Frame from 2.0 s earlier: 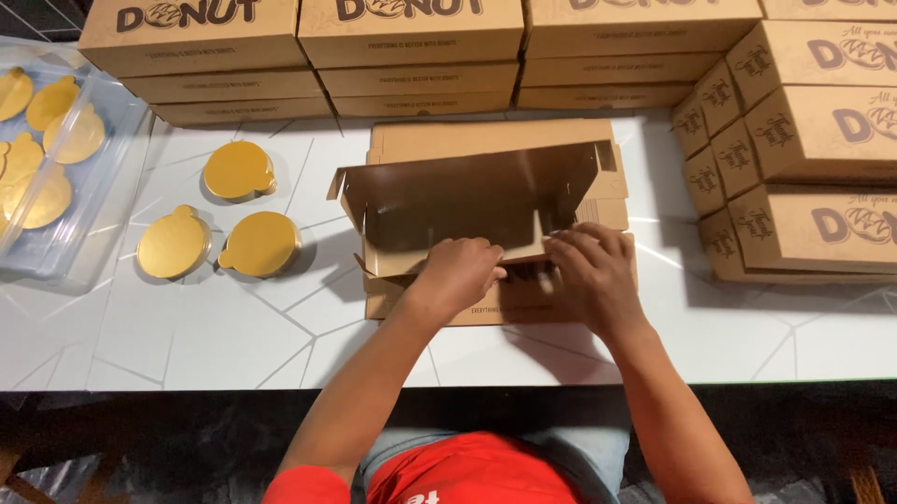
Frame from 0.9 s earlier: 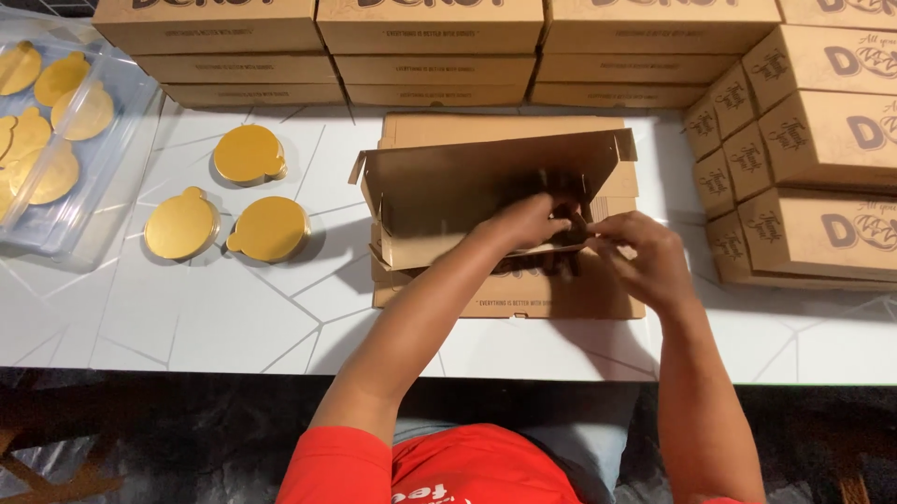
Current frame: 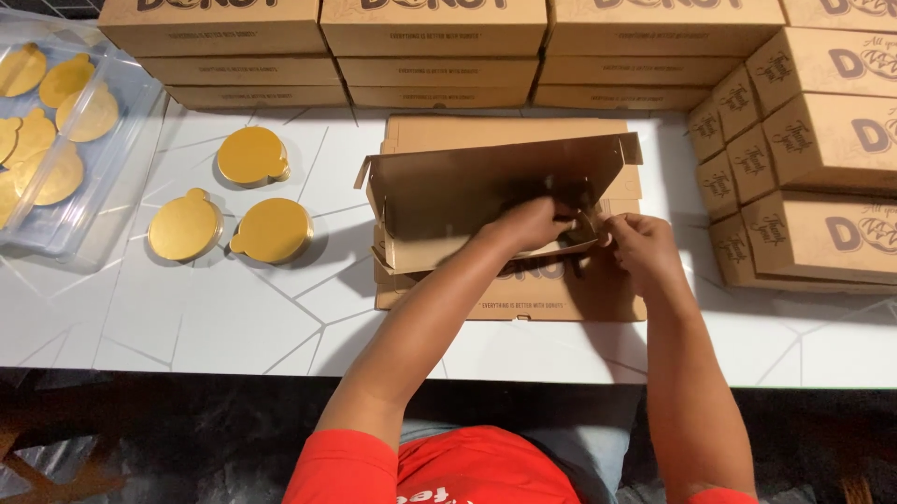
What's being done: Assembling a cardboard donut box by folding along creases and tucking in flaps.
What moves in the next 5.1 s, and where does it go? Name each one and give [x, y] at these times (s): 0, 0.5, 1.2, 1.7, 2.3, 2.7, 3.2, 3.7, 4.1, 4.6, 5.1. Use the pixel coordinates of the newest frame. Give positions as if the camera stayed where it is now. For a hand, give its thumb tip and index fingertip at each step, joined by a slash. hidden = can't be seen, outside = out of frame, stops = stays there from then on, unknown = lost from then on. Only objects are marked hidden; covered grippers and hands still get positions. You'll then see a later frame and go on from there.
brown cardboard donut box: [491, 206] [490, 206] [498, 210] [500, 211] [528, 232] [526, 227] [509, 239] [517, 223] [529, 219] stops
left hand: [583, 225]/[559, 234] [586, 222]/[564, 231] [510, 280]/[504, 265] [505, 257]/[495, 243] [472, 269]/[476, 270] [400, 250]/[422, 249] [378, 269]/[380, 267] [430, 258]/[419, 244] [421, 239]/[421, 236] [412, 240]/[405, 226] [410, 247]/[396, 231]
right hand: [608, 226]/[600, 236] [607, 226]/[600, 236] [596, 221]/[619, 202] [590, 255]/[597, 239] [624, 266]/[627, 246] [480, 291]/[474, 258] [459, 294]/[455, 293] [451, 280]/[443, 276] [459, 257]/[450, 256] [450, 255]/[451, 253] [443, 272]/[444, 256]

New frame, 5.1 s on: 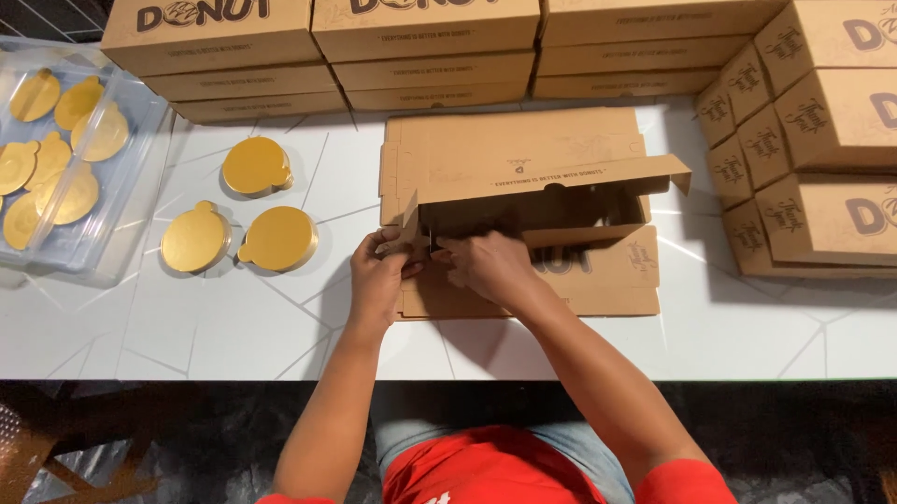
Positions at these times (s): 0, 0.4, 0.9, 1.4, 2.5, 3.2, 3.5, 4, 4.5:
left hand: [415, 251]/[401, 236] [424, 247]/[413, 233] [418, 251]/[415, 236] [422, 246]/[415, 228] [430, 235]/[413, 225] [430, 244]/[397, 231] [431, 242]/[408, 219] [432, 246]/[400, 211] [427, 246]/[408, 233]
right hand: [449, 275]/[450, 258] [454, 265]/[445, 241] [461, 272]/[439, 231] [445, 262]/[445, 251] [439, 242]/[456, 229] [425, 236]/[447, 220] [412, 232]/[439, 223] [462, 243]/[460, 232] [494, 267]/[485, 265]

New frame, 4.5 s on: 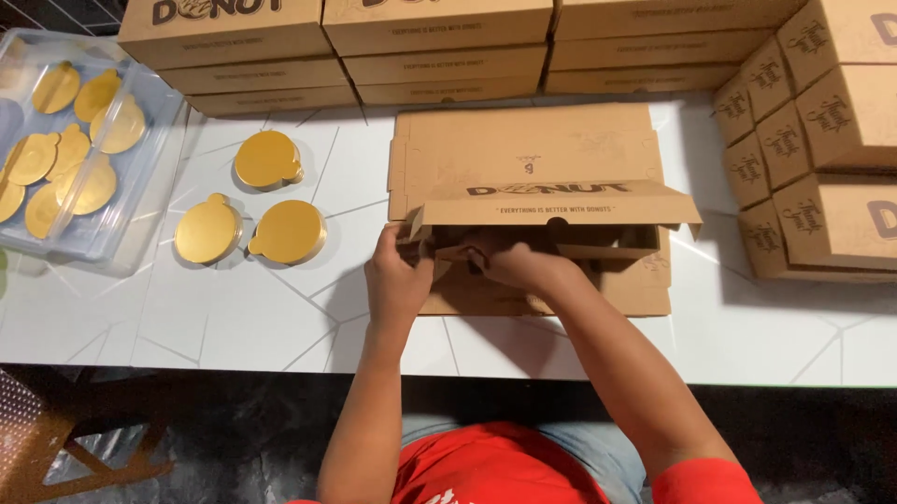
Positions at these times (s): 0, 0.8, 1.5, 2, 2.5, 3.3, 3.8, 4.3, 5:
brown cardboard donut box: [544, 224] [532, 198] [477, 158] [441, 159] [450, 160] [449, 158] [462, 174] [503, 211] [504, 202]
left hand: [431, 241]/[413, 228] [413, 264]/[443, 252] [443, 252]/[445, 236] [439, 272]/[438, 258] [452, 260]/[463, 249] [452, 258]/[457, 254] [438, 280]/[461, 274] [404, 270]/[396, 227] [433, 227]/[424, 215]
right hand: [500, 263]/[491, 261] [455, 296]/[463, 266] [479, 272]/[485, 263] [481, 260]/[496, 252] [485, 261]/[489, 262] [466, 272]/[479, 265] [485, 271]/[482, 263] [561, 241]/[560, 223] [582, 244]/[591, 238]

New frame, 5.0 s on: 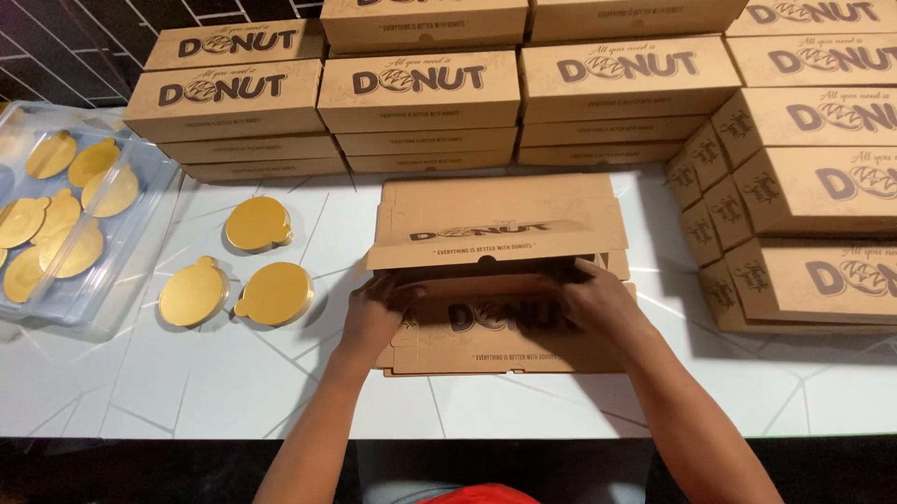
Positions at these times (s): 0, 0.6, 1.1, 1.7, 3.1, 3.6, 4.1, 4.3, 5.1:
right hand: [559, 300]/[568, 294] [568, 292]/[564, 280] [577, 287]/[581, 267] [586, 292]/[575, 268] [586, 292]/[572, 261] [589, 282]/[579, 268] [584, 286]/[580, 268] [588, 285]/[582, 268] [577, 281]/[592, 273]

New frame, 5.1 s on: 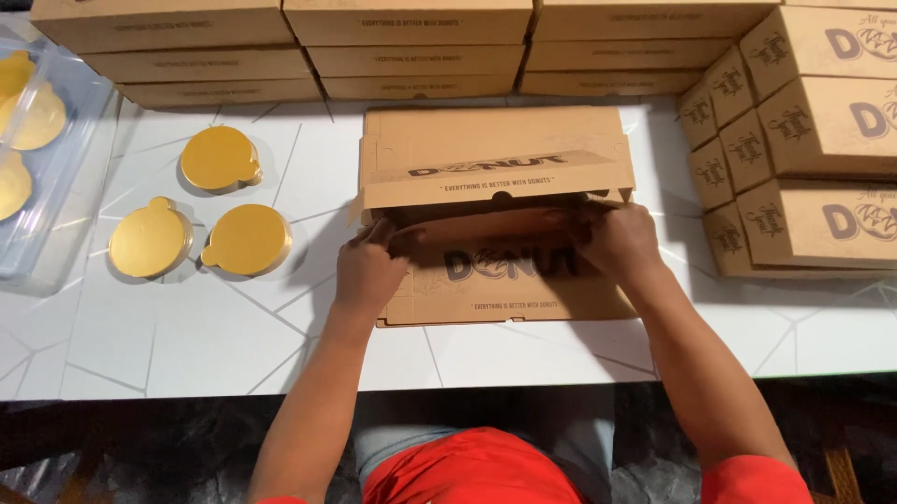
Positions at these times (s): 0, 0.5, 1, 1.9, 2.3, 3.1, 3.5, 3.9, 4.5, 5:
brown cardboard donut box: [498, 200] [498, 197] [498, 197] [495, 197] [494, 195] [451, 196] [454, 195] [459, 194] [471, 201] [480, 207]
left hand: [406, 237]/[399, 228] [404, 233]/[399, 222] [398, 235]/[394, 223] [402, 229]/[395, 216] [404, 230]/[399, 209] [396, 244]/[409, 229] [411, 247]/[416, 244] [456, 226]/[454, 224] [323, 170]/[361, 139] [313, 148]/[328, 128]
right hand: [575, 225]/[591, 216] [581, 215]/[592, 216] [590, 216]/[599, 228] [598, 232]/[594, 214] [596, 225]/[582, 203] [575, 248]/[564, 241] [549, 237]/[572, 210] [540, 217]/[579, 166] [576, 195]/[580, 163] [592, 183]/[604, 166]

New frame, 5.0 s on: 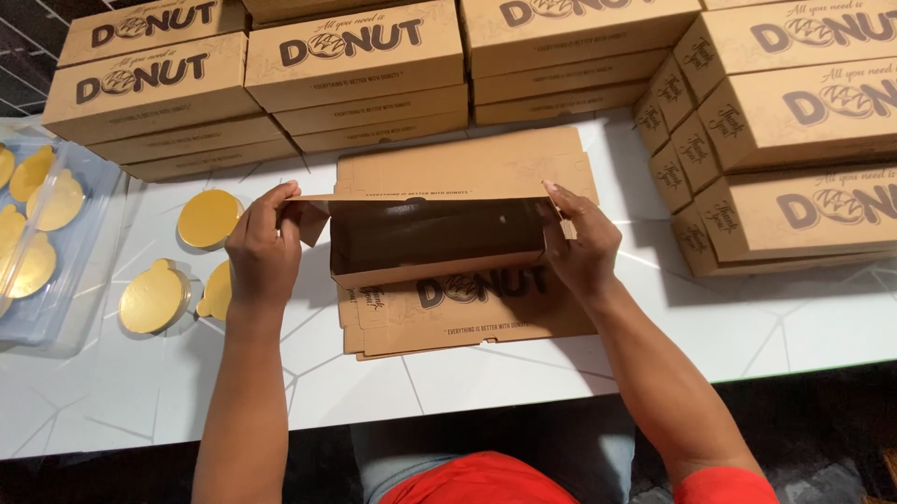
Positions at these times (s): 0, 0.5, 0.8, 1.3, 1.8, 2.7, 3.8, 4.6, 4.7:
left hand: [281, 203]/[290, 185] [276, 202]/[291, 192] [278, 207]/[289, 193] [503, 190]/[516, 189] [506, 188]/[542, 180] [302, 231]/[297, 218] [296, 225]/[294, 225] [290, 233]/[296, 251] [290, 232]/[301, 250]
right hand: [543, 204]/[548, 187] [543, 205]/[549, 205] [549, 208]/[556, 211] [544, 215]/[552, 214] [544, 210]/[544, 212] [551, 218]/[549, 193] [548, 217]/[536, 199] stops

